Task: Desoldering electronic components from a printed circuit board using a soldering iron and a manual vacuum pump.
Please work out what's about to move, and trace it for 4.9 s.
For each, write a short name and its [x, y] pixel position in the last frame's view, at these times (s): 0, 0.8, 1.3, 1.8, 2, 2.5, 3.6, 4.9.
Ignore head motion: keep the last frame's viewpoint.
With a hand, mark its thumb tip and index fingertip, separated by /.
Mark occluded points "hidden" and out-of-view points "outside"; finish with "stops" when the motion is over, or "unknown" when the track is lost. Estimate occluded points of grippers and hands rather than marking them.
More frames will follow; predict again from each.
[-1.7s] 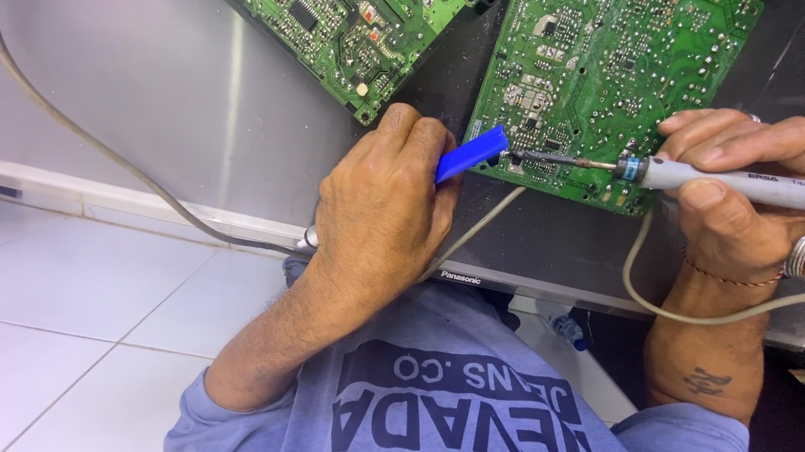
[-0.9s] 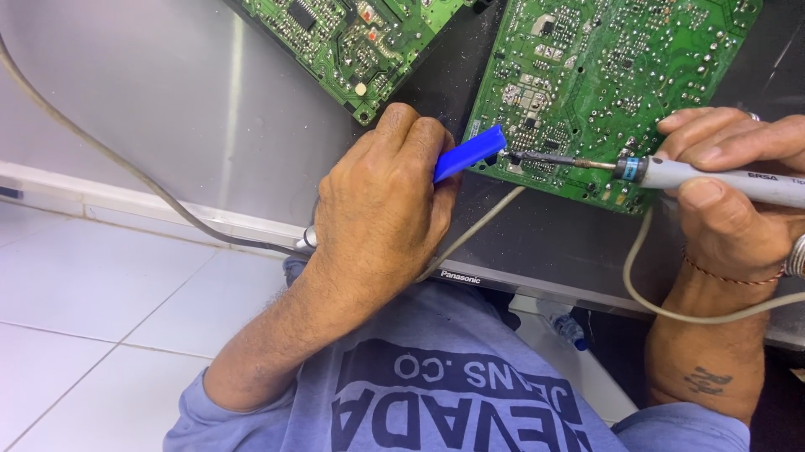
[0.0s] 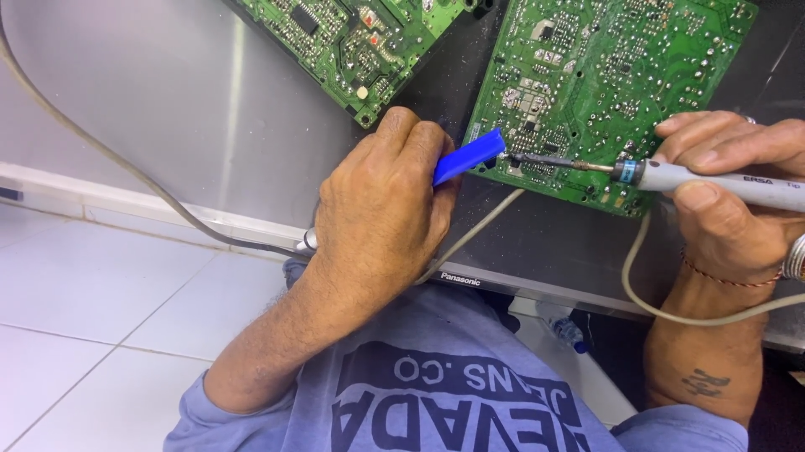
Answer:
grey soldering iron: [678, 178] [718, 151] [725, 149] [718, 149] [718, 149] [719, 149] [712, 157] [710, 154]
blue desoldering pump: [444, 168] [440, 168] [441, 168] [442, 169] [443, 169] [443, 167] [383, 175] [297, 175]
left hand: [447, 170]/[433, 160] [451, 168]/[433, 161] [453, 167]/[436, 159] [453, 169]/[437, 161] [452, 170]/[436, 162] [452, 169]/[436, 161] [400, 175]/[387, 171] [318, 169]/[316, 118]
right hand: [687, 189]/[711, 162] [733, 165]/[759, 143] [734, 160]/[762, 140] [724, 157]/[759, 140] [724, 157]/[759, 140] [724, 157]/[757, 142] [706, 159]/[739, 144] [711, 159]/[740, 144]

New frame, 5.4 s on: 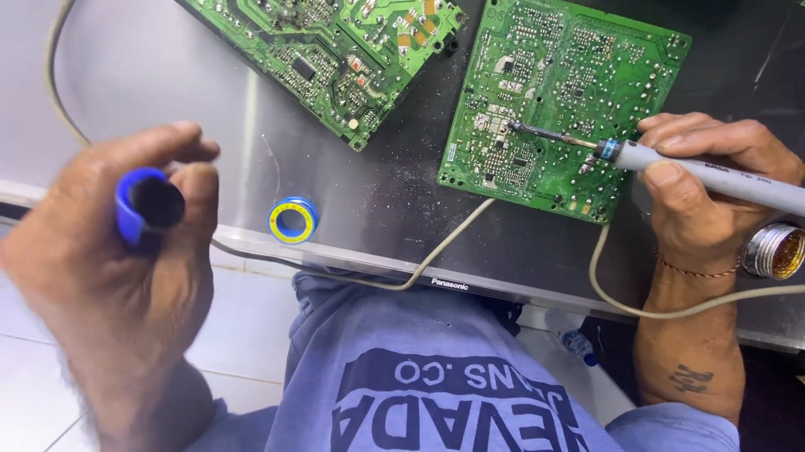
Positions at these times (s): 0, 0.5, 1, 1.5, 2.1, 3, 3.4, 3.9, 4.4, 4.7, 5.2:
blue desoldering pump: [148, 207] [271, 214] [279, 158] [161, 214] [420, 21] hidden outside outside outside [444, 26] [447, 41]
blue and yellow solder wire spool: [293, 221] [290, 217] [299, 166] [295, 165] stops
left hand: [208, 160]/[198, 143] [319, 212]/[285, 181] [315, 165]/[288, 129] [244, 178]/[318, 148] [519, 13]/outside unknown
right hand: [653, 160]/[676, 151] [656, 158]/[676, 145] [655, 161]/[675, 145] [655, 157]/[673, 144] [647, 173]/[655, 152] [653, 161]/[660, 150] [653, 162]/[662, 145] [655, 165]/[666, 149] stops

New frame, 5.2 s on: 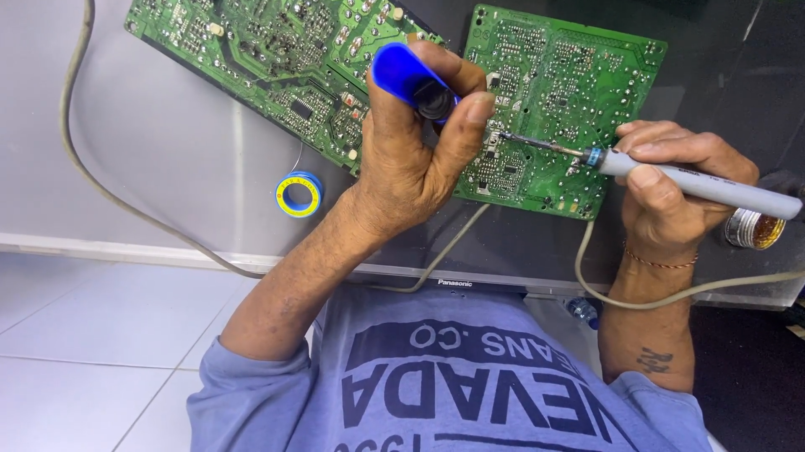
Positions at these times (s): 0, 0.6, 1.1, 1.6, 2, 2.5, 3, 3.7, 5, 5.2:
grey soldering iron: [646, 172] [648, 174] [646, 176] [650, 174] [646, 179] [695, 176] [715, 221] outside [706, 189] [693, 126]
blue desoldering pump: [430, 98] [433, 106] [433, 109] [435, 104] [431, 108] [427, 113] [445, 131] [456, 133] [437, 125] [430, 124]
left hand: [481, 110]/[442, 56] [479, 115]/[445, 61] [478, 115]/[451, 78] [480, 113]/[453, 76] [478, 112]/[449, 78] [473, 116]/[445, 74] [494, 127]/[489, 114] [495, 133]/[477, 105] [486, 128]/[480, 112] [478, 126]/[468, 104]
right hand: [635, 169]/[643, 156] [637, 171]/[646, 158] [629, 170]/[640, 163] [631, 165]/[644, 162] [621, 175]/[637, 164] [688, 170]/[698, 163] [700, 215]/[711, 199] outside [695, 186]/[703, 159] [683, 130]/[683, 108]

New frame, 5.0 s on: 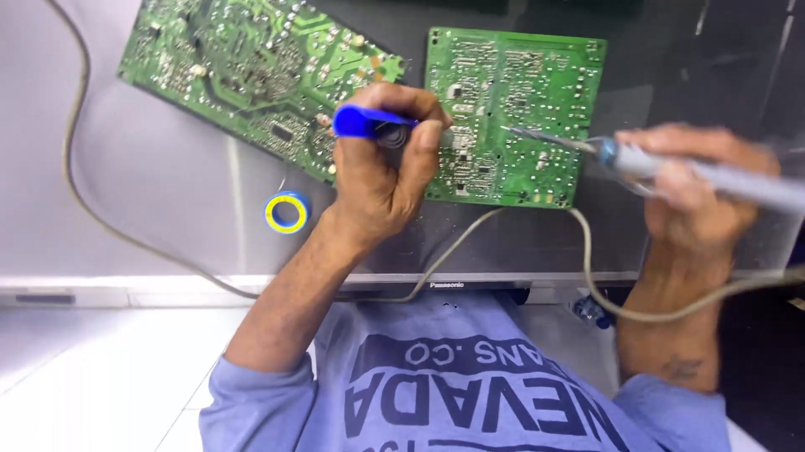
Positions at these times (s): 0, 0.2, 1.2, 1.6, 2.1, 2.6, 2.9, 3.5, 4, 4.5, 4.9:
grey soldering iron: [667, 169] [642, 111] [615, 129] [615, 130] [620, 127] [615, 114] stops
blue desoldering pump: [389, 128] [383, 129] [390, 123] [391, 128] [365, 80] [444, 92] [444, 103] [441, 110] stops
left hand: [432, 127]/[427, 113] [426, 126]/[415, 107] [431, 122]/[411, 99] [431, 125]/[417, 104] [396, 69]/[383, 95] [429, 120]/[428, 80] [437, 123]/[425, 100] [407, 138]/[421, 107] [403, 142]/[421, 107] stops
right hand: [656, 168]/[660, 141] [633, 116]/[632, 96] [598, 128]/[608, 118] [602, 129]/[614, 116] [607, 128]/[616, 114] [605, 113]/[619, 99] [602, 116]/[615, 103] stops

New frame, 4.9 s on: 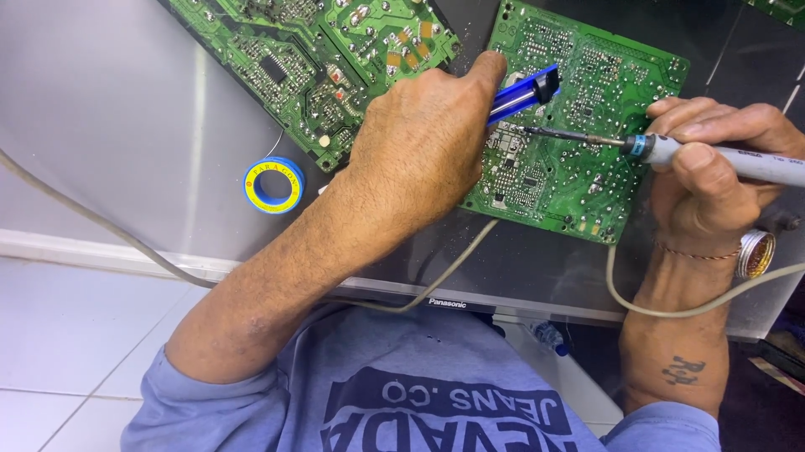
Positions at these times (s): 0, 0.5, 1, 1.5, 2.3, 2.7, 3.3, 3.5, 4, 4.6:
grey soldering iron: [689, 154] [684, 156] [684, 156] [683, 155] [680, 161] [690, 157] [692, 165] [680, 164] [670, 161] [685, 166]
left hand: [441, 137]/[476, 91] [440, 136]/[476, 90] [442, 134]/[476, 91] [440, 133]/[476, 91] [441, 135]/[477, 92] [445, 131]/[476, 94] [485, 127]/[486, 83] [487, 125]/[489, 86] [491, 124]/[490, 86] [495, 128]/[494, 89]
right hand: [682, 152]/[692, 141] [676, 150]/[688, 143] [676, 151]/[688, 144] [677, 150]/[686, 143] [658, 161]/[680, 148] [683, 154]/[692, 142] [688, 168]/[696, 150] [678, 166]/[690, 148] [665, 160]/[677, 145] [688, 169]/[692, 150]

